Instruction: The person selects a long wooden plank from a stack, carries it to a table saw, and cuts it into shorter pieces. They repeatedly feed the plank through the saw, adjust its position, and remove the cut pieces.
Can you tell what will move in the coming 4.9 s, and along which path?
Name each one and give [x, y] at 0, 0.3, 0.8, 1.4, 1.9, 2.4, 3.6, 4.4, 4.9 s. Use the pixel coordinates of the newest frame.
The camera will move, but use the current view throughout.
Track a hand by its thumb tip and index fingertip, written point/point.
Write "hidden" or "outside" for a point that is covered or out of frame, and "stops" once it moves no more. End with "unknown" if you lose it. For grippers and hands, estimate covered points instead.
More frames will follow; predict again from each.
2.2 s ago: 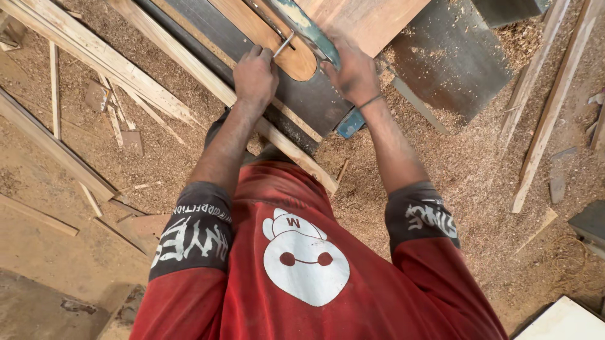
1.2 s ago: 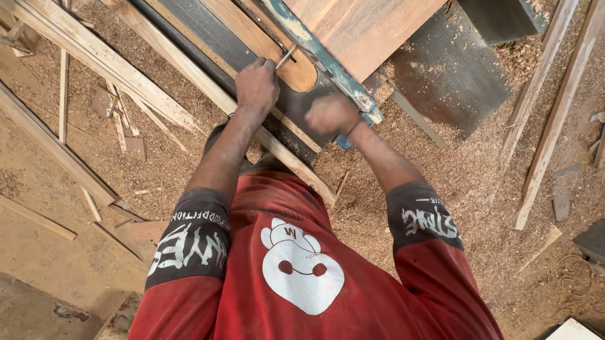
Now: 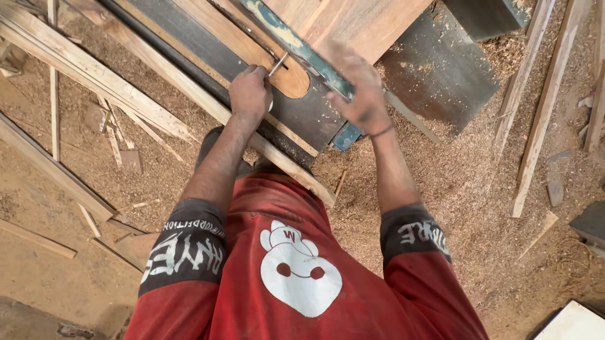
blue tape measure: [264, 100] [264, 101] [264, 101] [265, 100] [264, 99] [264, 100] [264, 101] [251, 182] [126, 223]
chipped teal saw fence: [286, 38] outside stops
left hand: [265, 79]/[264, 79] [266, 80]/[266, 79] [266, 79]/[266, 77] [266, 77]/[266, 78] [265, 76]/[265, 77] [265, 77]/[266, 76] [264, 76]/[265, 77] [255, 152]/[262, 160] [148, 198]/[153, 204]
right hand: [330, 91]/[346, 54] [387, 113]/[384, 118] [373, 130]/[372, 124] [359, 140]/[363, 133] [356, 139]/[359, 133] [363, 142]/[360, 134] [366, 139]/[360, 136] [369, 117]/[358, 113] [314, 118]/[322, 110]

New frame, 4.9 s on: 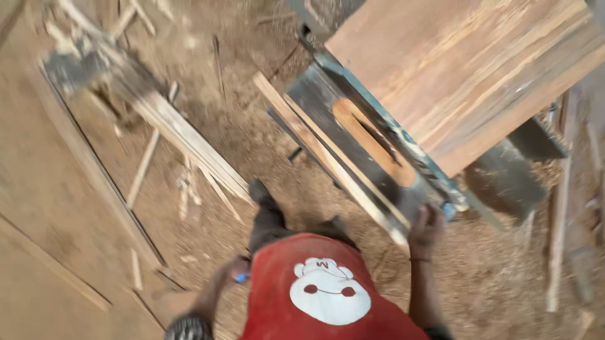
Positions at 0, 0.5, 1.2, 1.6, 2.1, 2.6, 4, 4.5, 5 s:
long wooden plank: [331, 166] [323, 164] outside outside outside outside [241, 35] [203, 159] [234, 211]
left hand: [265, 256]/[262, 261] [208, 220]/[221, 216] outside outside outside outside outside [180, 104]/[194, 97] [230, 183]/[244, 183]
right hand: [421, 206]/[426, 201] [314, 170]/[327, 159] outside outside outside [381, 8]/[403, 16] [277, 62]/[288, 46] [222, 285]/[241, 255] outside/[272, 326]

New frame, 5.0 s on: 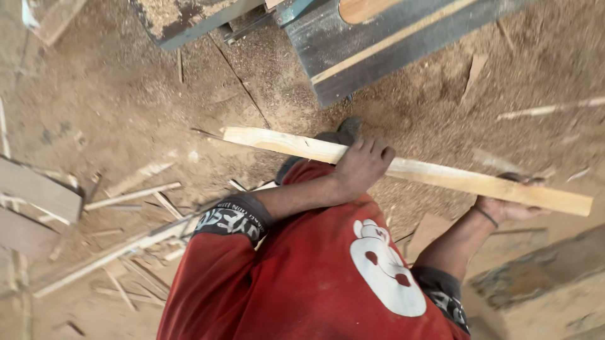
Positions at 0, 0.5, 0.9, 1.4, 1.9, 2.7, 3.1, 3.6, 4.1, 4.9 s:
long wooden plank: [402, 169] [448, 129] [467, 93] [517, 70] [538, 20] outside outside [565, 74] outside outside
left hand: [379, 163]/[385, 148] [459, 136]/[443, 124] [505, 63]/[481, 74] [555, 51]/[518, 80] outside/[579, 10] outside [562, 5]/outside [558, 111]/[533, 85] [508, 30]/[498, 9] outside
right hand: [573, 207]/[561, 172] outside/[596, 97] outside outside outside outside outside outside outside outside

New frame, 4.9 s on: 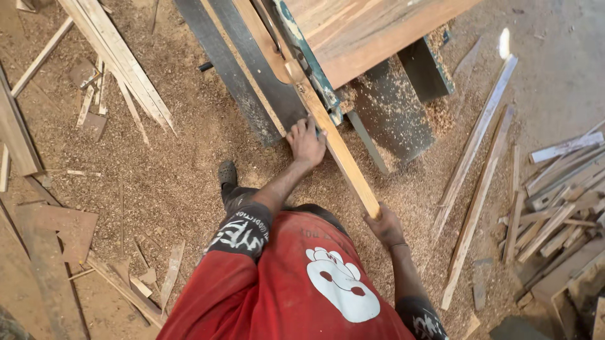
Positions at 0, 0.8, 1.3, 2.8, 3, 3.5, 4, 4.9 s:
long wooden plank: [340, 151] [341, 150] [336, 139] [325, 119] [324, 120] [314, 102] [309, 95] [295, 67]
left hand: [325, 133]/[308, 114] [323, 116]/[305, 100] [314, 100]/[300, 86] [323, 110]/[306, 101] [332, 125]/[309, 112] [322, 101]/[303, 93] [329, 115]/[308, 100] [312, 83]/[289, 72]
right hand: [363, 216]/[375, 203] [365, 190]/[365, 194] [356, 172]/[356, 180] [363, 184]/[361, 195] [362, 183]/[361, 195] [351, 163]/[351, 176] [348, 157]/[348, 172] [344, 150]/[343, 160]

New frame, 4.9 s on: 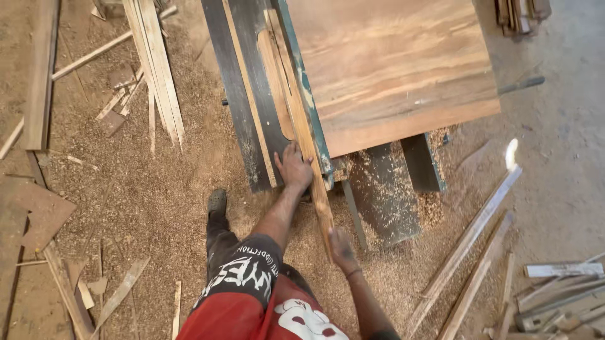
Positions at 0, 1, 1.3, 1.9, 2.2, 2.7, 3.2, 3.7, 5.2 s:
long wooden plank: [303, 134] [299, 121] [296, 107] [296, 94] [294, 92] [294, 102] [292, 106] [279, 116] [260, 89]
left hand: [314, 154]/[296, 137] [316, 170]/[300, 153] [314, 157]/[299, 143] [317, 166]/[300, 152] [307, 170]/[296, 153] [222, 68]/[215, 47] [272, 22]/outside [250, 37]/[271, 20] [235, 26]/[229, 21]
right hand: [330, 222]/[327, 232] [330, 215]/[325, 230] [325, 194]/[321, 214] [320, 181]/[333, 189] [320, 175]/[337, 183] [321, 183]/[338, 192] [318, 199]/[328, 206] [287, 216]/[282, 227] [243, 36]/[242, 52]

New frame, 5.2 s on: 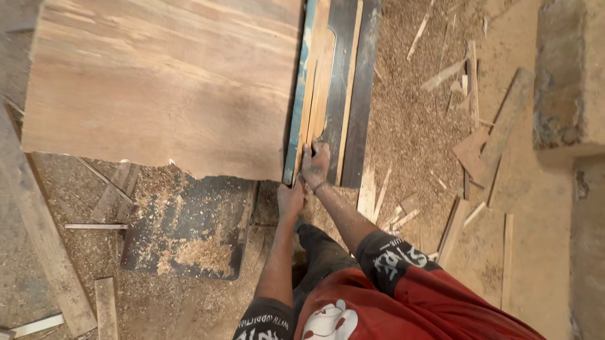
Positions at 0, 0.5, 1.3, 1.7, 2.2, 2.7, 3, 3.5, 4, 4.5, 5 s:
long wooden plank: [312, 80] [314, 107] [309, 110] [308, 123] [306, 141] [305, 135] [305, 141] [304, 157] [300, 180] [298, 212] [288, 269]
left hand: [301, 174]/[302, 188] [303, 188]/[301, 201] [301, 191]/[290, 193] [301, 193]/[302, 198] [300, 210]/[300, 216] [300, 205]/[301, 214] [299, 210]/[301, 218] [297, 231]/[298, 236] [293, 252]/[295, 259] [289, 294]/[291, 299] outside
right hand: [305, 141]/[310, 132] [304, 136]/[309, 134] [304, 139]/[310, 137] [303, 141]/[308, 139] [301, 142]/[304, 139] [301, 136]/[308, 135] [301, 140]/[307, 138] [302, 145]/[306, 149] [301, 169]/[306, 167] [296, 208]/[298, 206] [285, 290]/[285, 282]

